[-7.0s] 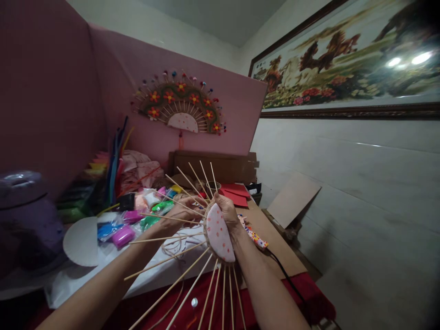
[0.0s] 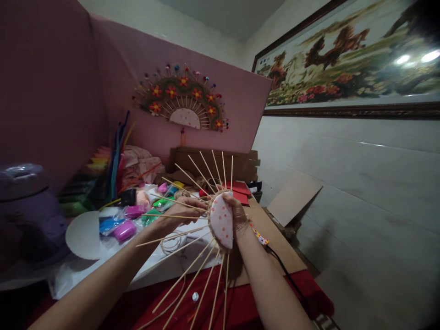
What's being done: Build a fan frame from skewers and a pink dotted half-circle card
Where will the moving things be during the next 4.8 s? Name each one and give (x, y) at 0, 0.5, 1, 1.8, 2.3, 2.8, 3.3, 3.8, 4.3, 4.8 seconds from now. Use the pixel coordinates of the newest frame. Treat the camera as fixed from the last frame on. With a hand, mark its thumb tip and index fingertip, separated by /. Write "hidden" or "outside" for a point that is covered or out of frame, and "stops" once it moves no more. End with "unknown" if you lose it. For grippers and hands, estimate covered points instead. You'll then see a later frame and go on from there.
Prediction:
skewer fan frame with pink dotted half-circle card: (221, 220) (220, 219) (223, 218) (223, 217) (224, 215) (225, 215) (224, 215) (226, 214) (228, 213) (230, 212)
length of jute twine: (175, 253) (175, 252) (177, 253) (174, 252) (177, 258) (179, 263) (175, 257) (175, 255) stops
left hand: (206, 214)/(209, 212) (208, 214)/(206, 217) (186, 199)/(183, 199) (157, 183)/(150, 190) (190, 228)/(190, 230) (202, 239)/(203, 241) (212, 220)/(220, 215) (212, 215)/(215, 212) (213, 216)/(216, 212) (197, 208)/(198, 213)
right hand: (224, 197)/(220, 190) (224, 195)/(222, 190) (228, 194)/(224, 190) (228, 194)/(226, 189) (232, 192)/(229, 187) (231, 192)/(228, 185) (233, 191)/(226, 188) unknown

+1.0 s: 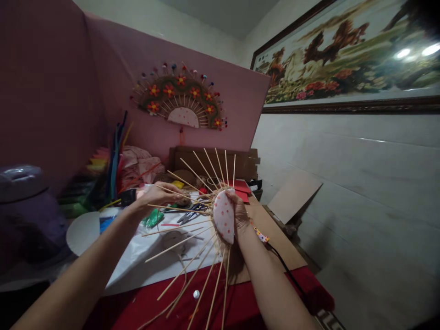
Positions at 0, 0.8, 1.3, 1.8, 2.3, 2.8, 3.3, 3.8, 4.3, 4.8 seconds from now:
skewer fan frame with pink dotted half-circle card: (223, 216) (223, 216) (225, 213) (225, 214) (224, 214) (226, 213) (228, 212) (230, 211) (231, 210) (233, 208)
length of jute twine: (177, 252) (174, 251) (178, 257) (180, 262) (175, 255) (176, 254) (175, 254) (175, 252) (168, 250) (166, 251)
left hand: (185, 198)/(183, 198) (157, 183)/(150, 190) (190, 226)/(190, 229) (202, 237)/(204, 239) (212, 218)/(220, 214) (212, 214)/(215, 211) (213, 214)/(216, 211) (197, 207)/(198, 212) (174, 189)/(177, 192) (174, 202)/(182, 200)

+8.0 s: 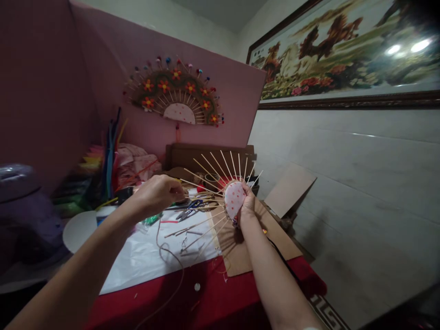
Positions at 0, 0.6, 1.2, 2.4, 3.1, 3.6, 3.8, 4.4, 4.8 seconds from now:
skewer fan frame with pink dotted half-circle card: (233, 200) (235, 198) hidden (219, 184) (184, 180) (155, 177) (166, 170) (167, 165) (154, 159)
length of jute twine: (166, 249) (163, 251) (182, 266) (186, 255) (186, 252) (187, 251) (196, 250) (211, 239) (214, 231)
left hand: (183, 196)/(182, 198) (183, 206)/(184, 208) (204, 242)/(211, 241) (215, 198)/(207, 177) unknown

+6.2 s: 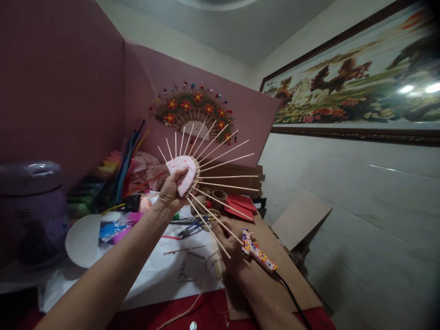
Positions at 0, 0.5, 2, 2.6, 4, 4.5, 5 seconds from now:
skewer fan frame with pink dotted half-circle card: (183, 173) (175, 169) (171, 166) (188, 171) (165, 161) (164, 165) (178, 172)
length of jute twine: (207, 259) (216, 253) (225, 246) (207, 263) (225, 247) (222, 249) (211, 258)
left hand: (188, 170)/(192, 169) (184, 167)/(186, 163) (179, 165)/(184, 163) (191, 165)/(200, 166) (179, 157)/(179, 156) (175, 161)/(175, 159) (182, 164)/(188, 164)
right hand: (215, 225)/(213, 231) (230, 221)/(228, 227) (240, 218)/(239, 235) (202, 235)/(215, 247) (238, 210)/(244, 224) (232, 217)/(229, 222) (206, 230)/(208, 236)

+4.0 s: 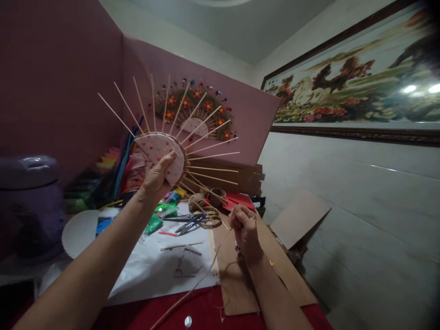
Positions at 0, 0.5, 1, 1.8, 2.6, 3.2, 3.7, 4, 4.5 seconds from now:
skewer fan frame with pink dotted half-circle card: (162, 157) (161, 162) (175, 169) (188, 173) (184, 170) (200, 177) (203, 181) (198, 179) (197, 178)
length of jute twine: (221, 244) (218, 245) (207, 254) (202, 260) (194, 259) (216, 250) (213, 252) stops
left hand: (176, 154)/(176, 152) (173, 157)/(172, 155) (179, 161)/(185, 161) (188, 164)/(201, 163) (197, 167)/(197, 170) (216, 189)/(212, 182) (220, 197)/(217, 193) (215, 199)/(214, 194) (218, 203)/(216, 197)
right hand: (235, 208)/(241, 221) (229, 214)/(226, 219) (203, 227)/(204, 233) (200, 228)/(196, 231) (196, 246)/(189, 246) (233, 202)/(231, 192) (235, 201)/(230, 194) (235, 202)/(230, 198) (231, 203)/(225, 199)

